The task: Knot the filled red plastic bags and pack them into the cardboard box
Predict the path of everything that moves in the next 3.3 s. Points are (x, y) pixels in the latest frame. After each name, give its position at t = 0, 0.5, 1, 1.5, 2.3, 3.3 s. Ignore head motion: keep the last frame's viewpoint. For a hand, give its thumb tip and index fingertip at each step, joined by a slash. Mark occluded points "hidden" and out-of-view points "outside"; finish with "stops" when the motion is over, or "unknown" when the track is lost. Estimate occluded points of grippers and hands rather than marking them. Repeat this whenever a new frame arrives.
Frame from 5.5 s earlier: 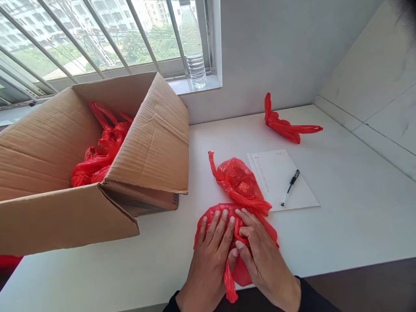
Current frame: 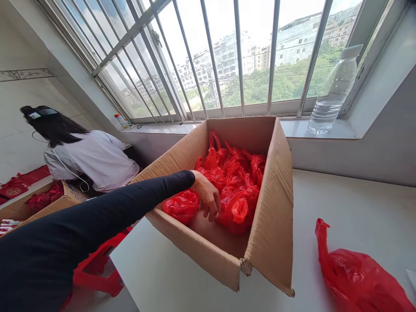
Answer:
filled red plastic bag: (361, 282) (383, 296) outside outside outside outside

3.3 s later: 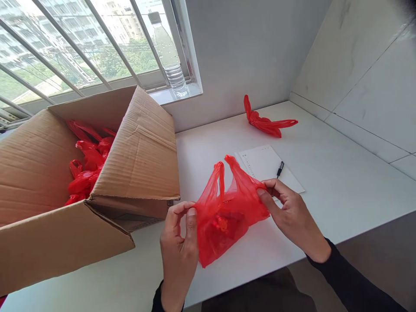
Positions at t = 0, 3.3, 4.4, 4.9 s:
filled red plastic bag: (226, 218) (221, 264) (230, 258) (234, 261)
left hand: (193, 211)/(194, 207) (177, 242)/(200, 236) (183, 236)/(200, 220) (176, 230)/(191, 216)
right hand: (258, 190)/(256, 194) (245, 233)/(233, 232) (249, 227)/(238, 234) (259, 236)/(261, 251)

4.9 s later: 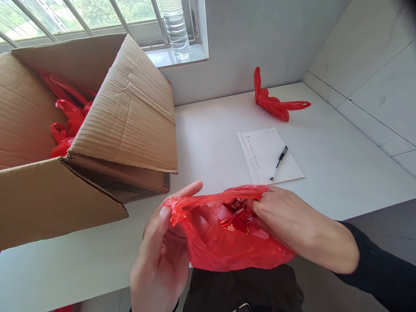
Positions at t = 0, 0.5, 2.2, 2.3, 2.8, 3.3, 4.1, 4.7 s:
filled red plastic bag: (231, 234) (237, 241) (249, 259) (248, 233) (240, 250) (226, 240) (229, 218) (222, 200)
left hand: (170, 199)/(188, 188) (180, 211)/(208, 206) (232, 192)/(239, 214) (274, 234)/(255, 204) (233, 192)/(234, 228) (246, 214)/(229, 216) (199, 206)/(203, 177) (184, 216)/(193, 224)
right hand: (255, 213)/(255, 227) (263, 216)/(268, 233) (283, 215)/(288, 223) (274, 211)/(269, 222) (249, 196)/(249, 201) (237, 199)/(218, 161) (242, 171)/(243, 183) (259, 149)/(261, 167)

